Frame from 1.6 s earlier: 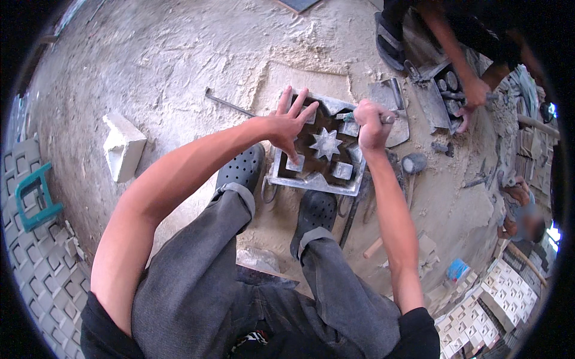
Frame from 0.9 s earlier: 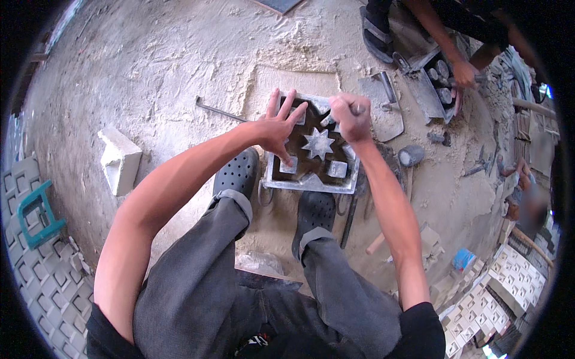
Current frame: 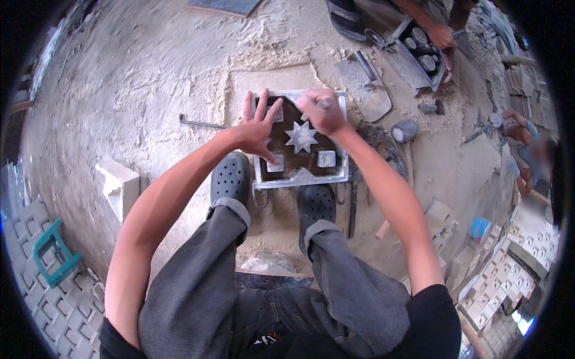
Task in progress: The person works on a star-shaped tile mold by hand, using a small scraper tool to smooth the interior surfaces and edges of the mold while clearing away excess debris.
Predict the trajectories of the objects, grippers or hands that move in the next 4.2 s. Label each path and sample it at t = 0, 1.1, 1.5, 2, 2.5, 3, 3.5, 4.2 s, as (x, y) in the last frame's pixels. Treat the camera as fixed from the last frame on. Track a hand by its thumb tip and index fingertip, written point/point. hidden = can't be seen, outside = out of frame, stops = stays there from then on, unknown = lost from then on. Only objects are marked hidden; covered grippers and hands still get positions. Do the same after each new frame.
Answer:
metal hand tool with green grip: (316, 109) (330, 99) (305, 110) (299, 104) (309, 100) (297, 111) (301, 97) (301, 100)
right hand: (297, 97)/(307, 107) (331, 74)/(329, 94) (294, 99)/(300, 112) (282, 97)/(285, 108) (294, 83)/(301, 99) (284, 91)/(292, 106) (282, 81)/(289, 100) (288, 95)/(296, 106)

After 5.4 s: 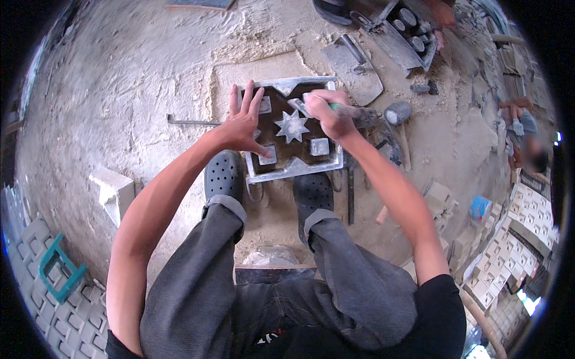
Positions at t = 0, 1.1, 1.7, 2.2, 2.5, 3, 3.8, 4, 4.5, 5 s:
metal hand tool with green grip: (332, 109) (327, 90) (345, 103) (341, 118) (346, 120) (354, 115) (353, 78) (351, 88) (344, 88) (342, 88)
left hand: (267, 156)/(259, 88) (266, 158)/(257, 89) (267, 157)/(259, 89) (268, 157)/(261, 90) (267, 158)/(258, 91) (266, 156)/(258, 91) (264, 157)/(255, 90) (268, 156)/(259, 90) (272, 152)/(242, 83) unknown
right hand: (308, 96)/(310, 107) (315, 71)/(321, 92) (341, 76)/(348, 103) (331, 105)/(335, 120) (331, 110)/(338, 127) (371, 77)/(370, 113) (349, 38)/(349, 76) (341, 55)/(346, 88) (337, 66)/(343, 90) (328, 71)/(337, 89)

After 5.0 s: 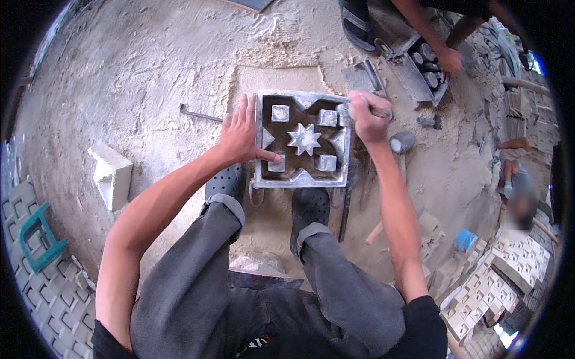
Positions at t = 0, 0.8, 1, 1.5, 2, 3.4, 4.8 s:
metal hand tool with green grip: (364, 113) (373, 109) (382, 113) (346, 108) (337, 109) (296, 124) (305, 125)
right hand: (355, 94)/(359, 113) (367, 87)/(369, 106) (390, 80)/(394, 108) (346, 87)/(348, 109) (333, 87)/(330, 107) (289, 100)/(295, 124) (299, 103)/(300, 125)

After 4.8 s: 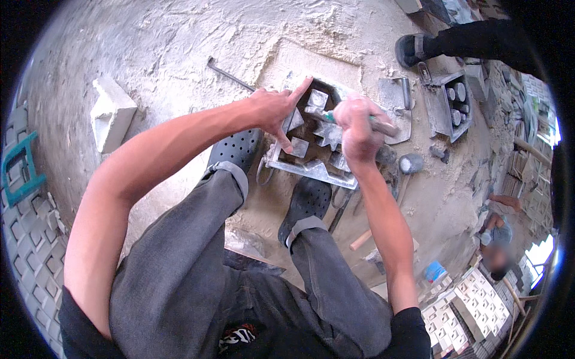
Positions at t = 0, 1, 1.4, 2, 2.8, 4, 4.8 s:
metal hand tool with green grip: (349, 120) (359, 160) (330, 189) (330, 174) (314, 177) (299, 174) (300, 176)
right hand: (351, 97)/(343, 118) (374, 142)/(364, 163) (335, 180)/(331, 196) (319, 161)/(318, 175) (292, 160)/(296, 171) (285, 161)/(289, 171) (283, 164)/(291, 177)

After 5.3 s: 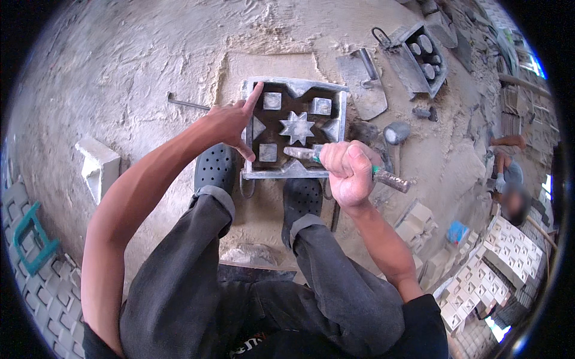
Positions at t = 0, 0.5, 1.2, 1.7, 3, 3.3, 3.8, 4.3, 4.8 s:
metal hand tool with green grip: (346, 163) (281, 135) (284, 137) (369, 128) (354, 122) (342, 122) (351, 121) (341, 124) (336, 117)
right hand: (355, 148)/(351, 172) (266, 117)/(277, 139) (269, 120)/(274, 139) (387, 98)/(383, 128) (360, 106)/(355, 125) (342, 104)/(341, 123) (352, 98)/(345, 116) (339, 100)/(336, 117) (331, 97)/(329, 115)

